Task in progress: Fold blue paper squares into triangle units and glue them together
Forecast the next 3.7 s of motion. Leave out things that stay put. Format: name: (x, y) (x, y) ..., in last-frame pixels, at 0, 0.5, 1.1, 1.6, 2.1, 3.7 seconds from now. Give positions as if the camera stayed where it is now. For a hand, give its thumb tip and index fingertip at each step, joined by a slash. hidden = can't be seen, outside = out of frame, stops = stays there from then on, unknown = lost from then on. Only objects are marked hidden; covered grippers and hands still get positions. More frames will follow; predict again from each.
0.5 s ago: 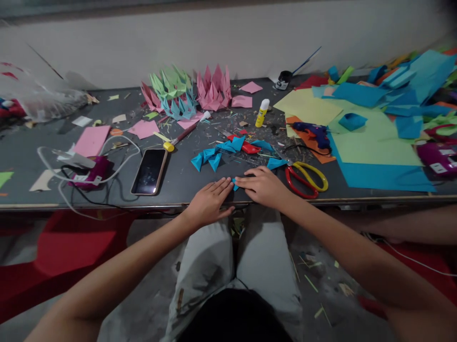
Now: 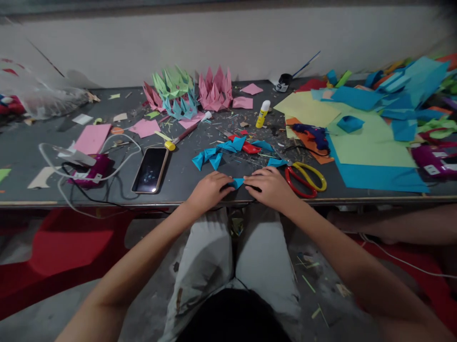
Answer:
blue folded paper triangle: (238, 182) (237, 182) (237, 184) (236, 183) (237, 185) (226, 175)
left hand: (234, 191)/(235, 183) (233, 185)/(233, 184) (232, 181)/(231, 182) (233, 182)/(231, 182) (229, 182)/(232, 181) unknown
right hand: (247, 187)/(242, 183) (239, 185)/(238, 186) (239, 180)/(240, 182) stops

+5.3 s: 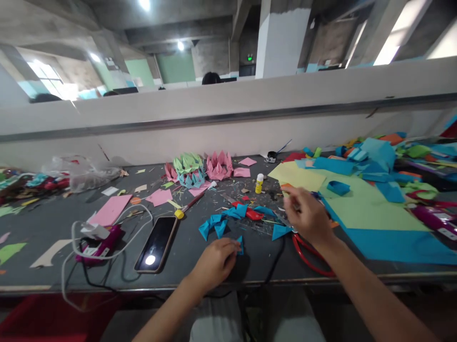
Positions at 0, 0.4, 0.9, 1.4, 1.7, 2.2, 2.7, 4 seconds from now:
blue folded paper triangle: (240, 245) (239, 252) (241, 257) (242, 251) (243, 251) (240, 251) (241, 253) (247, 249)
yellow and white glue stick: (259, 183) (259, 183) (261, 196) (252, 223) (255, 222) (240, 233) (237, 235) (243, 231)
left hand: (233, 253)/(243, 253) (233, 267)/(245, 261) (250, 289)/(241, 254) (254, 288)/(239, 256) (251, 282)/(238, 255) (250, 282)/(238, 254) (251, 284)/(238, 261) (252, 286)/(242, 267)
right hand: (280, 201)/(273, 191) (269, 188)/(254, 183) (255, 195)/(255, 199) (248, 220)/(250, 228) (255, 216)/(251, 226) (236, 239)/(239, 239) (233, 241)/(237, 238) (239, 234)/(243, 235)

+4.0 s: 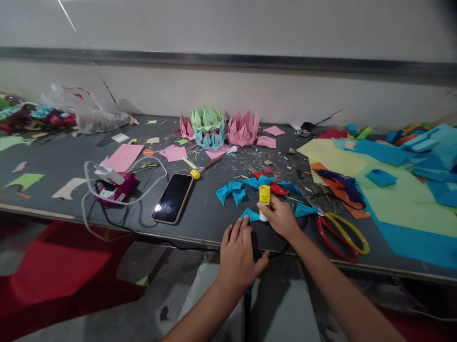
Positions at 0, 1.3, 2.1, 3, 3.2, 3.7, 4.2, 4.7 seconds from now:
blue folded paper triangle: (250, 216) (252, 215) (252, 215) (261, 246) (256, 227) stops
yellow and white glue stick: (264, 201) (275, 198) (273, 199) (296, 192) (294, 192) (258, 204) (253, 202) (253, 204)
left hand: (264, 251)/(255, 232) (264, 251)/(255, 235) (262, 249)/(254, 233) (249, 249)/(258, 246) (249, 227)/(251, 224) (247, 222)/(247, 221) stops
right hand: (259, 203)/(261, 205) (268, 197)/(271, 203) (267, 198)/(270, 203) (301, 183)/(291, 195) (300, 183)/(288, 195) (251, 206)/(259, 210) (249, 206)/(255, 209) (248, 207)/(254, 208)

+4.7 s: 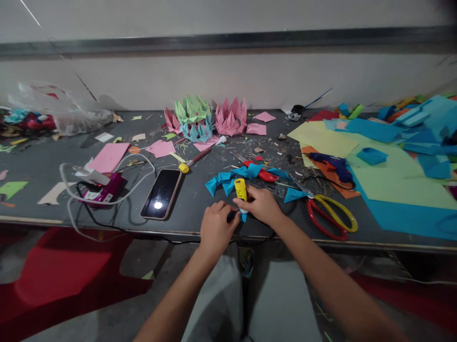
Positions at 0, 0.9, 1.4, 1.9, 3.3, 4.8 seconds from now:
blue folded paper triangle: (243, 216) (242, 213) (232, 204) (234, 208) (224, 199) (217, 204)
yellow and white glue stick: (241, 194) (273, 177) (267, 181) (251, 185) (255, 197) hidden
blue folded paper triangle: (241, 171) (241, 171) (241, 171) (241, 171) (241, 171) (221, 167)
left hand: (237, 213)/(236, 212) (235, 214)/(236, 210) (227, 208)/(224, 204) (233, 210)/(232, 210) (215, 205)/(216, 204) (208, 204)/(211, 203)
right hand: (236, 197)/(243, 198) (261, 179)/(263, 179) (255, 186)/(262, 172) (238, 203)/(245, 178) (252, 210)/(246, 193) (229, 173)/(224, 172)

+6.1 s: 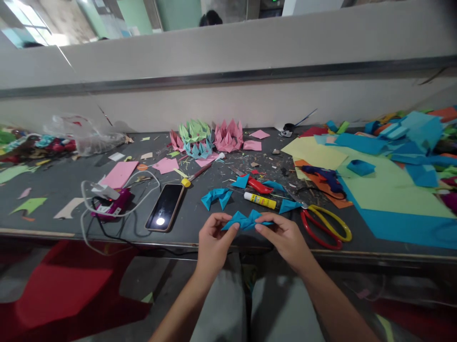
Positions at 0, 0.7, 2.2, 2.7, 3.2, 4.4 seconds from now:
blue folded paper triangle: (235, 222) (241, 226) (247, 236) (247, 236) (246, 238) (247, 255)
blue folded paper triangle: (251, 220) (258, 221) (262, 228) (262, 229) (263, 232) (267, 252)
left hand: (238, 224)/(230, 220) (245, 229)/(235, 225) (248, 237)/(250, 235) (249, 238)/(250, 235) (250, 243)/(252, 243) (253, 258)/(259, 266)
right hand: (257, 226)/(255, 223) (257, 224)/(257, 221) (254, 235)/(259, 221) (254, 235)/(258, 222) (253, 237)/(257, 225) (253, 256)/(251, 250)

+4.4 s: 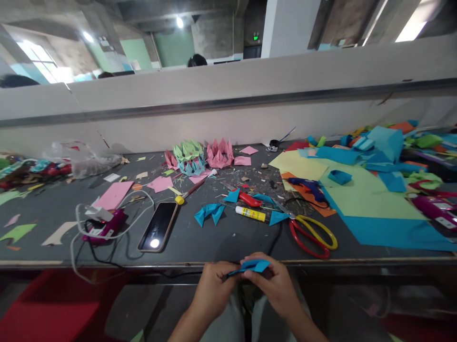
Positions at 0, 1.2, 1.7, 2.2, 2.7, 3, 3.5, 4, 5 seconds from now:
blue folded paper triangle: (239, 271) (215, 222) (215, 229) (212, 224) stops
red utility knife: (248, 199) (245, 198) (254, 182) (258, 251) (262, 251) (267, 253) (274, 259) (265, 257) (261, 260)
left hand: (245, 274)/(252, 282) (208, 230)/(210, 227) (214, 233)/(212, 230) stops
right hand: (245, 271)/(244, 266) (247, 197)/(245, 198) (254, 187)/(252, 176) (267, 256)/(254, 245) (271, 258)/(258, 249) (276, 259)/(262, 250) (285, 267)/(271, 258) (269, 262)/(257, 252) (266, 266)/(255, 251)

